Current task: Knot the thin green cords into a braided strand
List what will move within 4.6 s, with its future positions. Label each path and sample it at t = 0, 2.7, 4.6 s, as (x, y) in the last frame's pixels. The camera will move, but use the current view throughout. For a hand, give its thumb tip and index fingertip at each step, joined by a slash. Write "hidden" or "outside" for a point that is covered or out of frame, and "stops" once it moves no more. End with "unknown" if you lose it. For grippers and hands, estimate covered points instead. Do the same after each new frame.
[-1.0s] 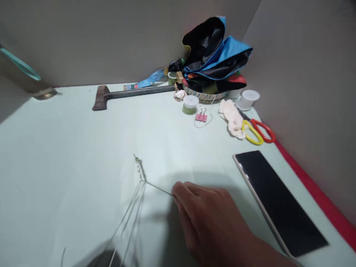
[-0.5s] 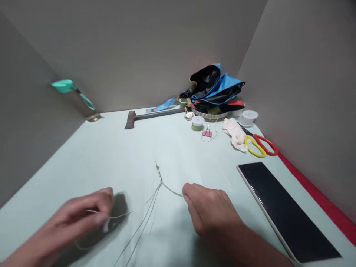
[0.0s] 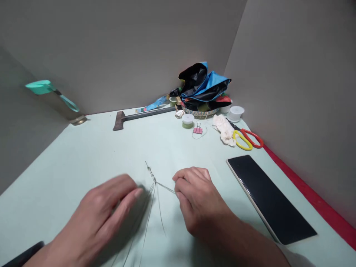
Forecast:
left hand: (145, 197)/(135, 215) (155, 177)/(149, 193) (157, 179)/(157, 184)
right hand: (182, 192)/(176, 200) (182, 213)/(179, 218) unknown

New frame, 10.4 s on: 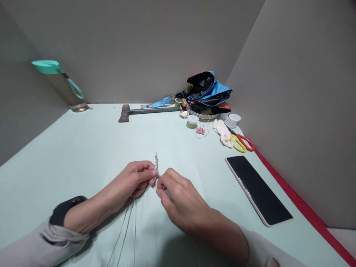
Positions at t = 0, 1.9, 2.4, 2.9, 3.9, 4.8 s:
right hand: (160, 190)/(158, 195) (163, 175)/(161, 179) (163, 172)/(162, 177) (162, 172)/(165, 179) (165, 180)/(161, 186) (166, 178)/(166, 187)

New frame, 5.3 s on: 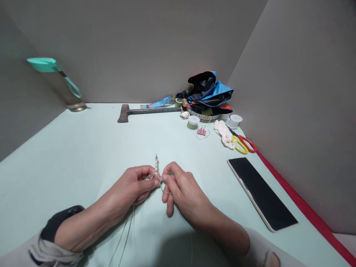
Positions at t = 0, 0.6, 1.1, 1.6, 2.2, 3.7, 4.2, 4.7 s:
right hand: (165, 177)/(162, 180) (161, 177)/(163, 181) (160, 177)/(161, 186) (162, 185)/(160, 189) (160, 185)/(160, 188) (166, 186)/(163, 192) (173, 193)/(167, 204) (174, 195)/(170, 204)

